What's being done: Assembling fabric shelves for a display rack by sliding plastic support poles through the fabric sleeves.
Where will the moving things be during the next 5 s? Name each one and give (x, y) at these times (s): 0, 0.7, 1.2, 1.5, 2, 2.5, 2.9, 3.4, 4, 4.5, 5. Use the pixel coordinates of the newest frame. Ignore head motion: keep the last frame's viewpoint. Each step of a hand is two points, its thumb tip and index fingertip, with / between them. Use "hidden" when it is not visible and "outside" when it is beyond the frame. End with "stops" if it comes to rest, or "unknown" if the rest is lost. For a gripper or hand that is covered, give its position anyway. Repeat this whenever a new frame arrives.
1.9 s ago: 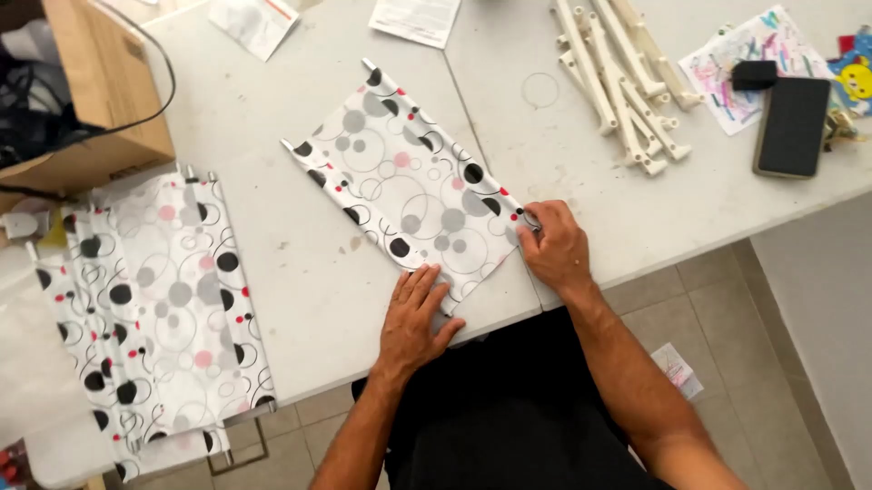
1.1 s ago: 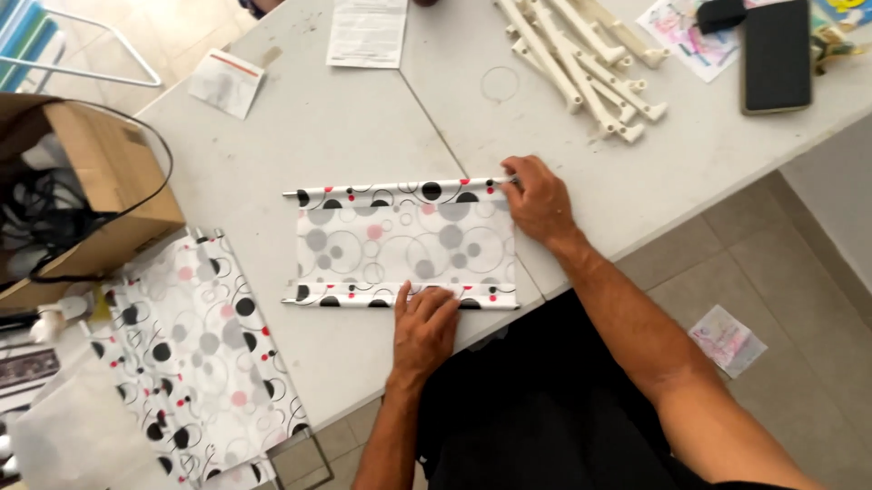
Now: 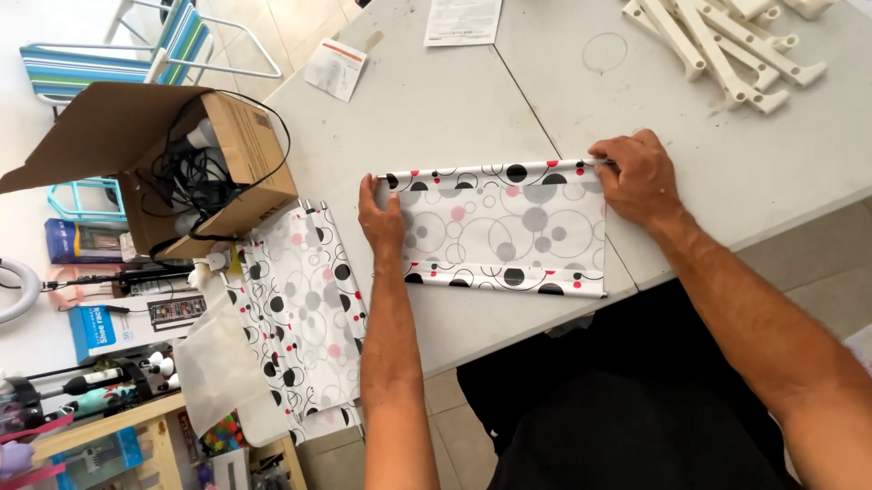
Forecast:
circle-patterned fabric shelf with rods: (493, 227) (493, 229) (489, 225) (487, 224) (468, 214) (467, 212) (470, 214) (479, 229) (454, 235) (444, 229) (442, 256)
cream plastic side bracket: (670, 31) (670, 31) (670, 31) (670, 31) (670, 31) (641, 32) (598, 70) (619, 107) (642, 120) (631, 129) (636, 116)
left hand: (395, 198)/(367, 176) (389, 286)/(362, 271) (390, 292)/(372, 283) (396, 296)/(380, 288) (510, 291)/(489, 264) (506, 288)/(489, 261) (498, 284)/(490, 269) (512, 290)/(511, 287) (443, 222)/(442, 216) (440, 222)/(434, 218) (437, 204)/(440, 196)
right hand: (599, 167)/(596, 154) (609, 274)/(613, 239) (607, 297)/(595, 278) (593, 278)/(585, 269) (638, 143)/(642, 114) (660, 80)/(683, 58) (646, 123)/(655, 123) (633, 168)/(649, 164) (631, 179)/(655, 144) (661, 178)/(656, 139) (671, 159)/(653, 161)

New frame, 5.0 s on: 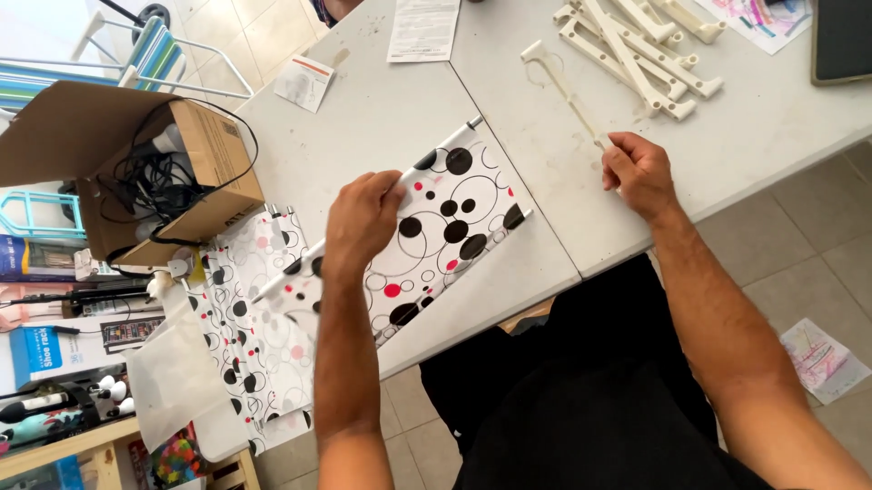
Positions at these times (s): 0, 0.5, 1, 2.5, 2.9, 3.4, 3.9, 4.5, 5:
circle-patterned fabric shelf with rods: (406, 238) (422, 209) (431, 228) (429, 246) (425, 244) (426, 244) (427, 241) (424, 211) (422, 205)
cream plastic side bracket: (571, 103) (654, 112) (628, 189) (549, 205) (553, 207) (550, 207) (542, 201) (500, 169) (475, 162)
left hand: (400, 187)/(403, 182) (398, 169)/(404, 158) (441, 180)/(435, 171) (500, 163)/(498, 178) (500, 164)/(498, 179) (503, 164)/(500, 181) (498, 165)/(502, 177) (518, 203)/(516, 207) (533, 229)/(534, 230)
right hand: (609, 150)/(594, 153) (615, 158)/(613, 152) (612, 163)/(617, 136) (533, 151)/(526, 140) (535, 153)/(531, 140) (536, 153)/(532, 138) (535, 154)/(530, 137) (522, 174)/(537, 124) (548, 242)/(558, 208)

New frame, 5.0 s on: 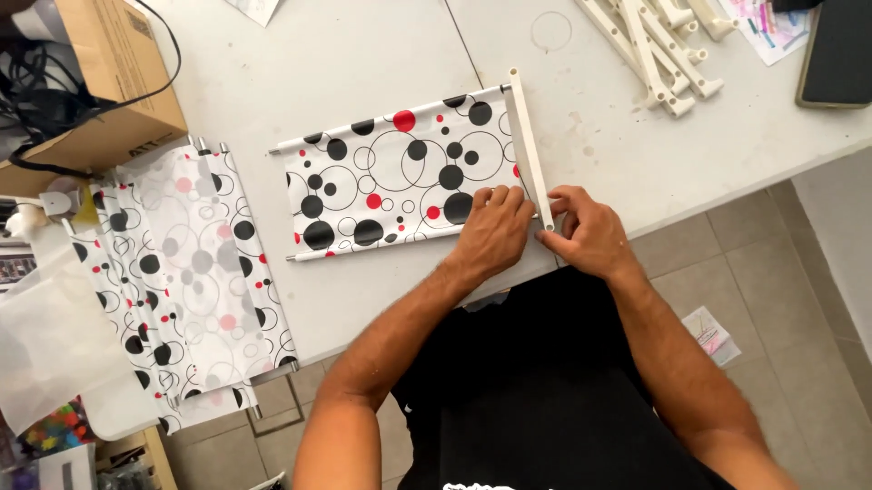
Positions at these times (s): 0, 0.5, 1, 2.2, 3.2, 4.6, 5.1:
circle-patterned fabric shelf with rods: (403, 174) (398, 186) (399, 181) (410, 175) (390, 121) (465, 124) (420, 192)
cream plastic side bracket: (531, 151) (516, 144) (525, 145) (535, 141) (520, 223) (426, 282) (314, 250)
left hand: (523, 218)/(523, 219) (529, 210)/(522, 220) (539, 213)/(527, 220) (518, 210)/(517, 223) (393, 225)/(387, 203) (356, 209)/(361, 206) (312, 174)/(310, 156)
right hand: (537, 234)/(552, 199) (544, 228)/(553, 185) (550, 229)/(550, 186) (545, 222)/(563, 216) (528, 242)/(530, 206) (492, 247)/(495, 239) (505, 291)/(491, 269)

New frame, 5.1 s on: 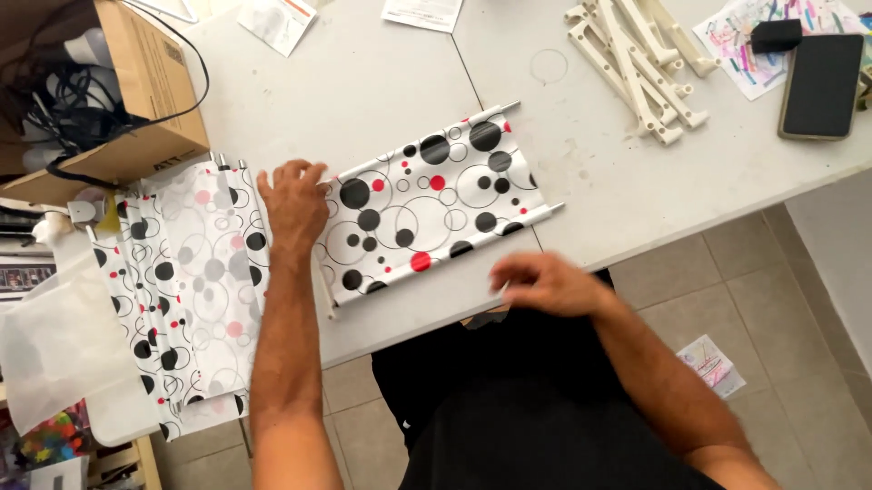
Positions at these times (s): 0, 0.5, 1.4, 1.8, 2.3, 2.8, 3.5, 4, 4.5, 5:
circle-patterned fabric shelf with rods: (425, 207) (417, 203) (413, 203) (413, 201) (415, 207) (428, 229) (426, 234) (434, 229) stops
cream plastic side bracket: (322, 259) (303, 244) (297, 240) (297, 239) (299, 243) (308, 253) (310, 259) (320, 255) (323, 250) (313, 243)
cream plastic side bracket: (625, 68) (622, 44) (600, 82) (604, 80) (588, 105) (621, 120) (613, 159) (590, 194) (593, 204) (585, 207)
left hand: (324, 186)/(323, 169) (489, 265)/(483, 232) (481, 260)/(477, 235) (481, 259)/(477, 234) (483, 263)/(479, 236) (499, 206)/(491, 193) (517, 144)/(510, 146) (529, 129)/(527, 134) (538, 140)/(537, 148) (535, 141)/(537, 157)
right hand: (503, 298)/(490, 277) (624, 107)/(651, 81) (607, 146)/(607, 138) (611, 144)/(610, 135) (599, 163)/(608, 133) (617, 149)/(601, 128) (601, 161)/(595, 131) (573, 170)/(565, 135) (571, 177)/(567, 135) (565, 183)/(568, 138)

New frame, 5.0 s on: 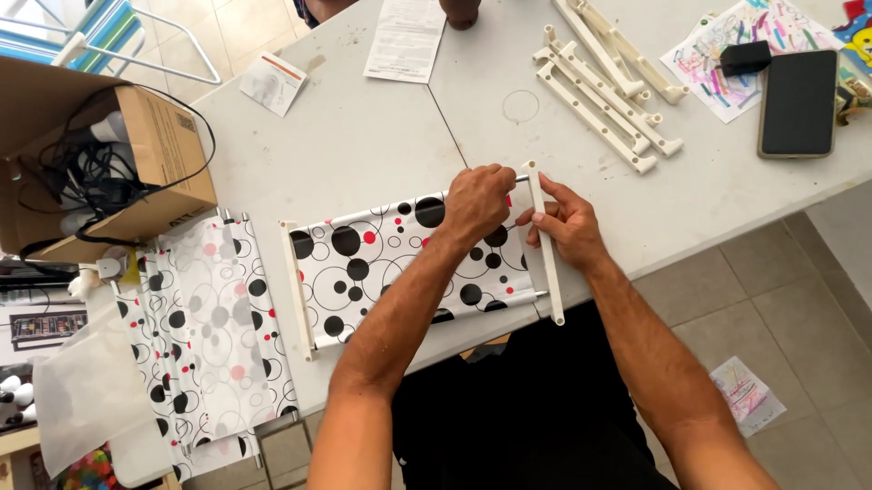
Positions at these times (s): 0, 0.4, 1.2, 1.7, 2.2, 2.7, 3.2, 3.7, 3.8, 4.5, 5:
circle-patterned fabric shelf with rods: (411, 267) (390, 264) (406, 247) (400, 228) (393, 225) (393, 230) (401, 228) (409, 222) (405, 229) (412, 235) (418, 230)
cream plastic side bracket: (296, 291) (261, 281) (292, 272) (291, 259) (285, 256) (285, 266) (291, 258) (294, 266) (303, 256) (286, 257) (283, 255)
cream plastic side bracket: (545, 245) (545, 247) (533, 226) (523, 203) (518, 189) (521, 186) (526, 186) (525, 175) (528, 188) (573, 166) (583, 164)
left hand: (503, 180)/(508, 194) (497, 180)/(503, 197) (491, 168)/(498, 179) (512, 271)/(518, 253) (511, 253)/(515, 254) (515, 245)/(523, 252) (532, 246)/(525, 256) (371, 260)/(354, 243) (309, 277)/(290, 270) (318, 320)/(307, 308) (321, 318)/(304, 305)
right hand: (536, 218)/(535, 174) (532, 222)/(531, 178) (523, 230)/(536, 169) (528, 222)/(544, 190) (529, 262)/(545, 237) (544, 258)/(553, 223) (541, 264)/(550, 225) (548, 239)/(557, 212) (549, 230)/(555, 208) (550, 255)/(568, 216) (552, 257)/(575, 214)

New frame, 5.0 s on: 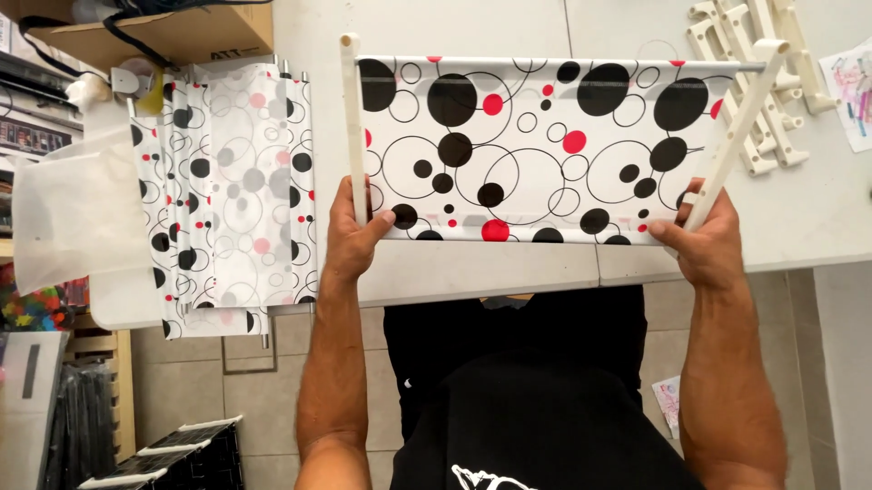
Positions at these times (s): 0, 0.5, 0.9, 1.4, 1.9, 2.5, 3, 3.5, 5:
circle-patterned fabric shelf with rods: (531, 150) (499, 92) (484, 68) (513, 74) (515, 71) (519, 73) (521, 72) (445, 44) (518, 227)
cream plastic side bracket: (354, 129) (285, 35) (294, 23) (305, 7) hidden hidden hidden hidden hidden
cream plastic side bracket: (733, 136) (668, 162) (502, 182) (512, 164) (509, 162) (510, 159) (512, 159) (531, 175) (732, 222)
left hand: (391, 211)/(375, 192) (461, 202)/(447, 157) (420, 145)/(399, 133) (446, 158)/(436, 164) (446, 151)/(434, 163) (447, 149)/(435, 163) (447, 149)/(434, 163) (437, 159)/(435, 160) unknown
right hand: (651, 225)/(687, 189) (583, 215)/(612, 212) (608, 168)/(658, 123) (586, 126)/(595, 138) (582, 126)/(593, 139) (584, 128)/(593, 141) (583, 129)/(591, 140) (603, 180)/(647, 150) (717, 282)/(713, 242)

